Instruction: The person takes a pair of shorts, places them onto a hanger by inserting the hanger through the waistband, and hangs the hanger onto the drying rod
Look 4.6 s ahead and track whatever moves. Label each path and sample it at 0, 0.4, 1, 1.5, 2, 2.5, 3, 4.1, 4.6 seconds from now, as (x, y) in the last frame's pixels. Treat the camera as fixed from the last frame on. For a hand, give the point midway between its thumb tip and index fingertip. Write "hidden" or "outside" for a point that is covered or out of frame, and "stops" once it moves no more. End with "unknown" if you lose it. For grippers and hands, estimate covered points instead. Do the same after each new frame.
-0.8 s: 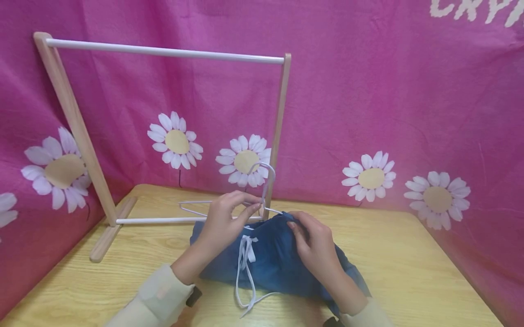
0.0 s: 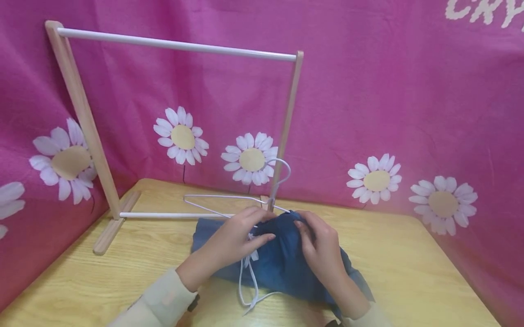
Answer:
blue shorts with white drawstring: (280, 262) (280, 263) (281, 261) (275, 266) (271, 260) (273, 254) (273, 256) (273, 262) (280, 268)
white wire hanger: (271, 203) (272, 205) (278, 202) (295, 198) (295, 199) (295, 202) (295, 206) (291, 213) (297, 214)
left hand: (278, 224) (274, 232) (255, 250) (224, 249) (212, 219) (208, 204) (208, 205) (212, 215) (220, 228)
right hand: (297, 217) (299, 218) (304, 218) (319, 215) (319, 214) (318, 216) (318, 219) (315, 222) (315, 217)

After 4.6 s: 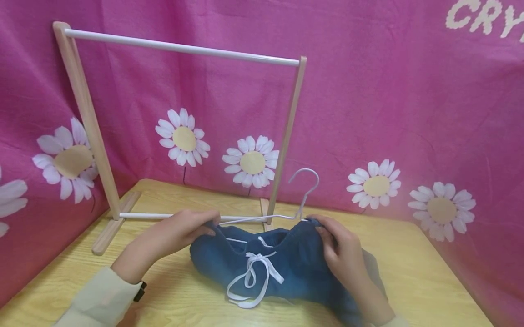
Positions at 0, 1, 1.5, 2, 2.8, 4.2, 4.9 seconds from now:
blue shorts with white drawstring: (280, 271) (291, 272) (287, 277) (278, 273) (271, 263) (278, 260) (280, 256)
white wire hanger: (298, 217) (291, 220) (289, 220) (277, 209) (258, 192) (275, 190) (286, 185)
left hand: (221, 230) (257, 220) (255, 221) (244, 211) (227, 197) (229, 196) (221, 195)
right hand: (315, 220) (311, 224) (298, 227) (316, 226) (333, 222) (341, 220) (353, 216)

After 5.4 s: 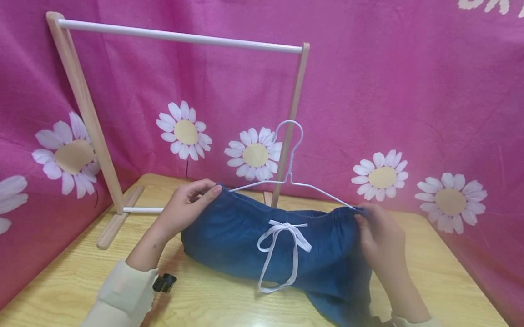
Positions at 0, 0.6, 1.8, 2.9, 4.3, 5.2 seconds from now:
blue shorts with white drawstring: (285, 254) (285, 251) (278, 254) (279, 246) (281, 246) (285, 219)
white wire hanger: (288, 181) (289, 179) (277, 182) (276, 176) (286, 174) (295, 133)
left hand: (226, 190) (222, 189) (229, 195) (222, 188) (219, 181) (214, 177)
right hand: (359, 209) (359, 209) (345, 208) (353, 206) (346, 215) (360, 171)

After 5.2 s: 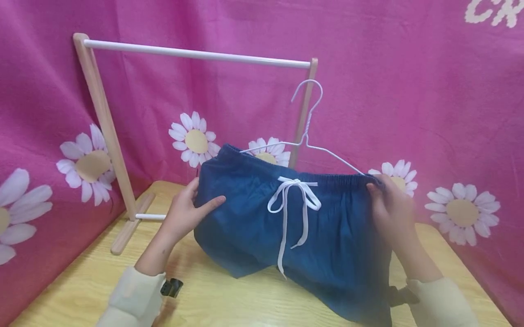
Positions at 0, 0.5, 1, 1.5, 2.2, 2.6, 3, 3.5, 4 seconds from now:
blue shorts with white drawstring: (293, 227) (287, 217) (273, 199) (256, 191) (244, 180) (242, 180) (241, 181) (234, 183) (224, 184)
white wire hanger: (304, 143) (297, 128) (292, 108) (268, 96) (249, 83) (249, 85) (246, 87) (236, 90) (224, 92)
left hand: (224, 185) (222, 187) (208, 198) (192, 215) (191, 228) (185, 231) (186, 231) (183, 232) (180, 234)
right hand: (368, 180) (361, 169) (353, 152) (331, 139) (314, 123) (311, 124) (310, 126) (301, 129) (288, 128)

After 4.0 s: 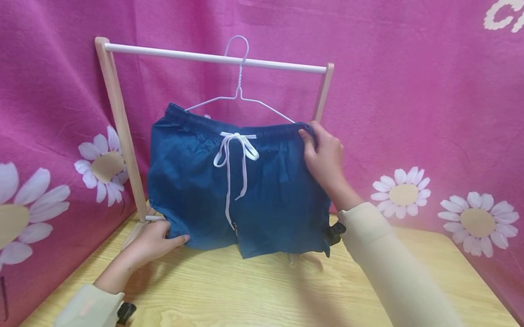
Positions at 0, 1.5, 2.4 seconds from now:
blue shorts with white drawstring: (237, 187) (222, 193) (221, 192)
white wire hanger: (238, 95) (226, 108) (224, 109)
left hand: (191, 237) (190, 241) (203, 239)
right hand: (303, 132) (286, 154) (298, 194)

